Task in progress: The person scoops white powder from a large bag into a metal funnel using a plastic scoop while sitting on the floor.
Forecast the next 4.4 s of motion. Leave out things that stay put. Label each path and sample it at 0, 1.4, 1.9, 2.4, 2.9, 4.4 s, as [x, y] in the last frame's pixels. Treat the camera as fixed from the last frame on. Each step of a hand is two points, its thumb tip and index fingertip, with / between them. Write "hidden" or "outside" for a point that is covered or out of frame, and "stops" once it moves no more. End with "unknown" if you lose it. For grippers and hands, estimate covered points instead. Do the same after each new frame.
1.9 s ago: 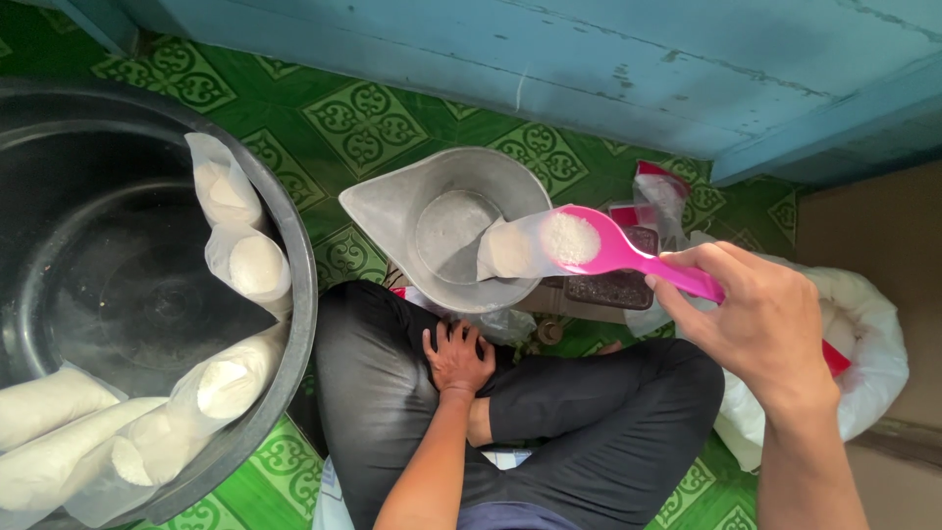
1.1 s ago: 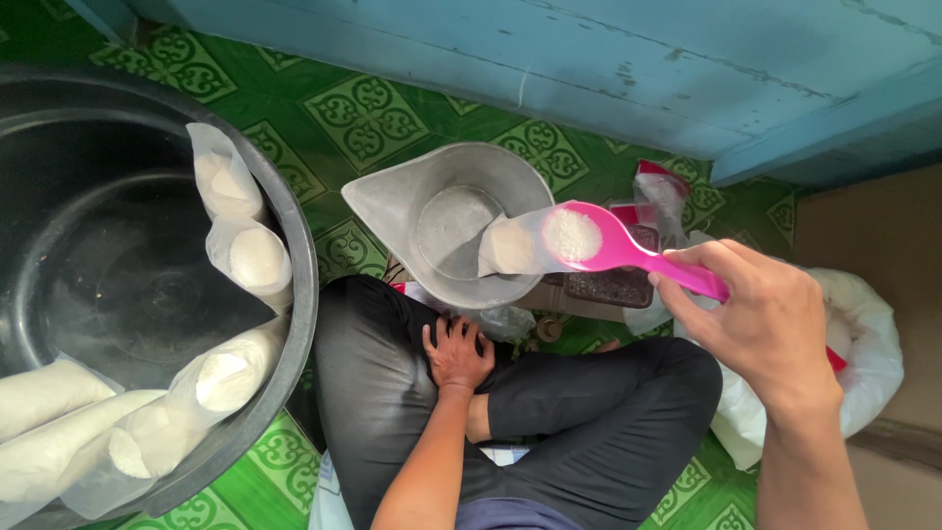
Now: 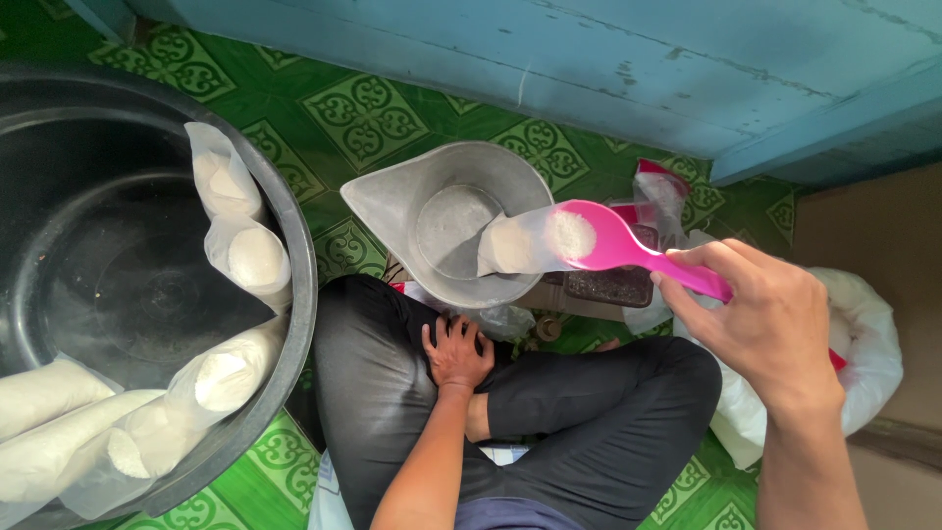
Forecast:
pink plastic scoop: [630, 249] [634, 248] [631, 250] [611, 247] [665, 252] [789, 380]
left hand: [481, 336]/[474, 329] [481, 336]/[473, 329] [480, 335]/[472, 328] [478, 335]/[470, 327] [476, 334]/[469, 324] [469, 343]/[461, 346]
right hand: [670, 276]/[686, 264] [673, 274]/[685, 263] [669, 275]/[680, 269] [655, 279]/[652, 267] [698, 291]/[721, 268] [785, 412]/[777, 407]

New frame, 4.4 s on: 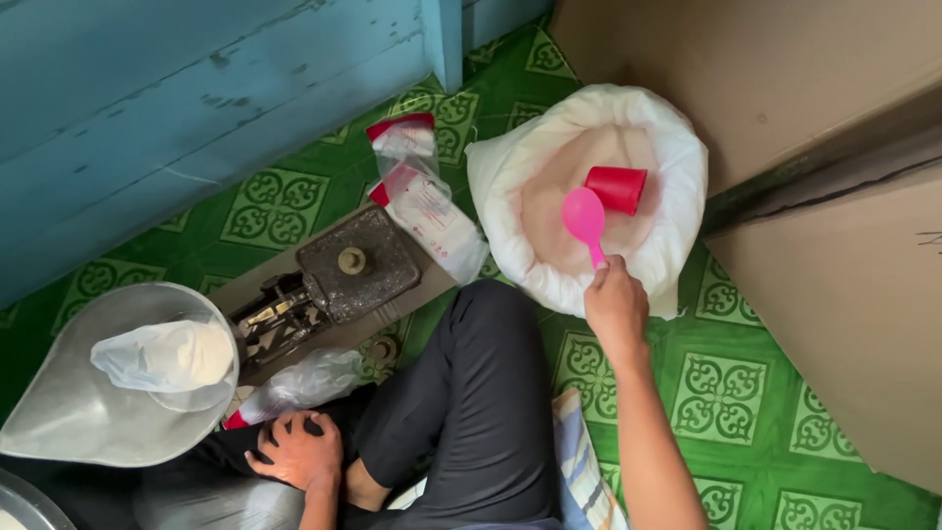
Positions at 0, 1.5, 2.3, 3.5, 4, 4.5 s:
pink plastic scoop: [592, 236] [565, 250] [584, 239] [144, 394] [88, 411] [63, 432]
right hand: [603, 272]/[603, 267] [580, 277]/[565, 293] [605, 273]/[610, 282] [173, 401]/[170, 366] [112, 419]/[103, 387] [81, 440]/[69, 407]

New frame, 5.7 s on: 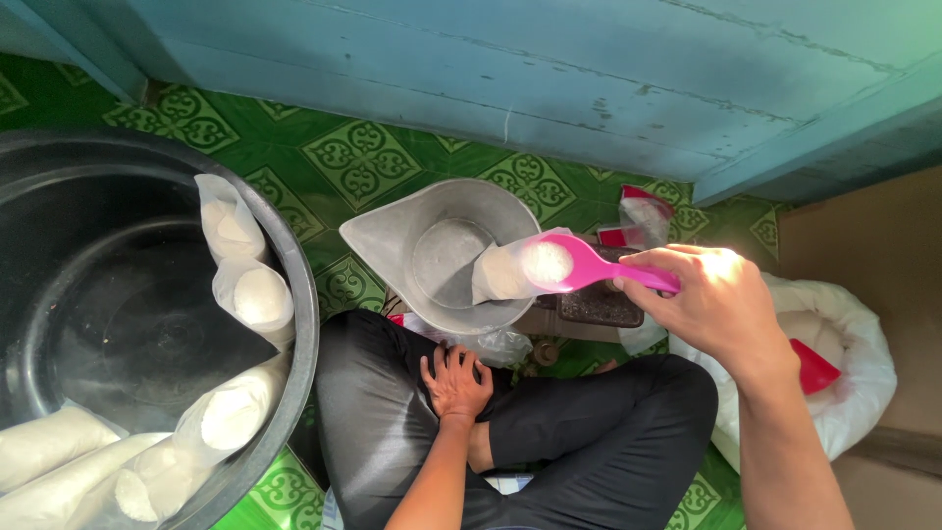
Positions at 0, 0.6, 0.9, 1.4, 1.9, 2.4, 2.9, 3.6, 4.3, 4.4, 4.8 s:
right hand: [627, 284]/[634, 260] [626, 285]/[634, 264] [627, 287]/[634, 266] [627, 286]/[635, 264] [625, 287]/[636, 265] [623, 283]/[636, 265] [623, 280]/[639, 266] [621, 280]/[639, 268] [610, 282]/[614, 279] [610, 284]/[612, 281] [629, 285]/[630, 277]

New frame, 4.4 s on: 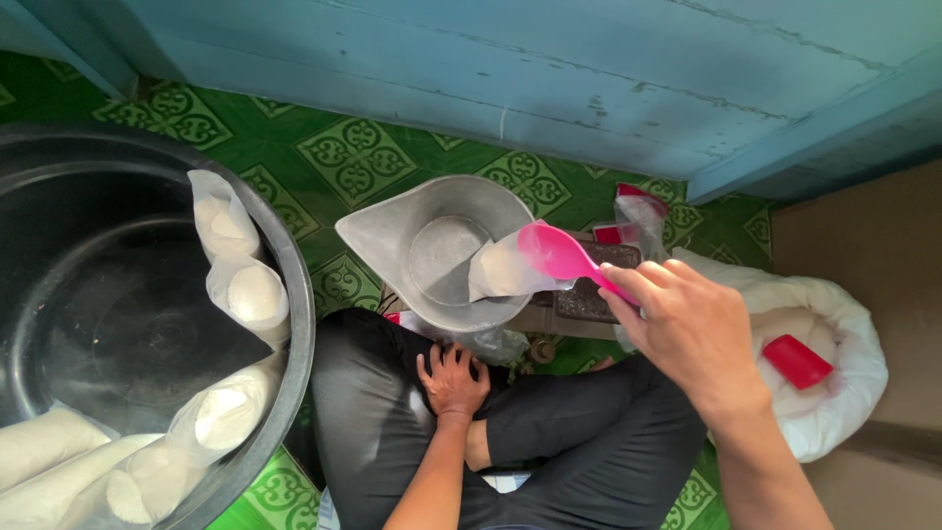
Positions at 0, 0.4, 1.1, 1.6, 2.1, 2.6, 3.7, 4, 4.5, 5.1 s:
pink plastic scoop: [583, 264] [599, 263] [679, 290] [753, 323] [796, 361] [810, 402] [780, 382] [785, 387] [789, 393] [771, 386]
right hand: [610, 283]/[612, 280] [628, 284]/[630, 276] [703, 320]/[707, 308] [772, 355]/[774, 342] [806, 395]/[809, 382] [807, 432]/[814, 414] [777, 412]/[781, 396] [782, 422]/[788, 405] [783, 425]/[790, 410] [774, 421]/[761, 409]

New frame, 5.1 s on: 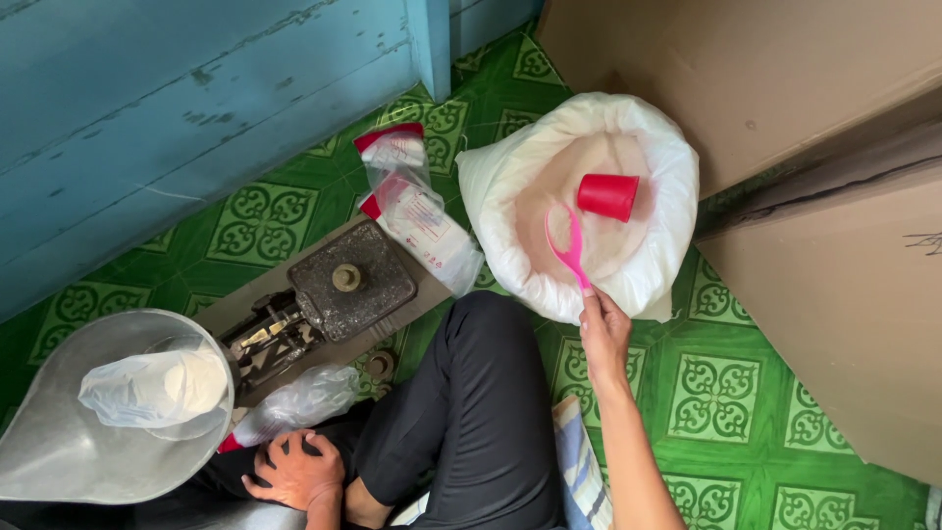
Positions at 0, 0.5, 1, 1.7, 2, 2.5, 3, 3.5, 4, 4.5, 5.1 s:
pink plastic scoop: [573, 256] [576, 260] [580, 256] [397, 306] [204, 401] [97, 436] [57, 470] [49, 475] [51, 473] [41, 482] [43, 481]
right hand: [587, 294]/[581, 283] [583, 300]/[590, 281] [591, 293]/[600, 273] [451, 328]/[448, 297] [254, 412]/[239, 376] [127, 444]/[118, 407] [81, 480]/[63, 441] [71, 482]/[56, 450] [74, 481]/[54, 449] [62, 488]/[42, 460] [61, 488]/[47, 462]

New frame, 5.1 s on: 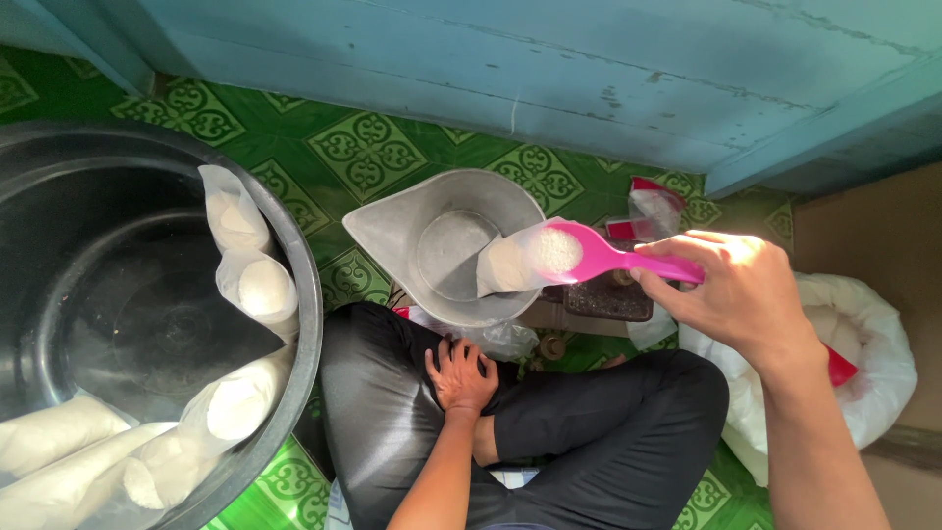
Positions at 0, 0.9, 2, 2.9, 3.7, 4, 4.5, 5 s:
right hand: [647, 273]/[648, 252] [647, 271]/[648, 249] [652, 272]/[652, 248] [647, 270]/[650, 248] [647, 267]/[653, 247] [648, 265]/[651, 246] [645, 268]/[651, 243] [630, 263]/[638, 244]

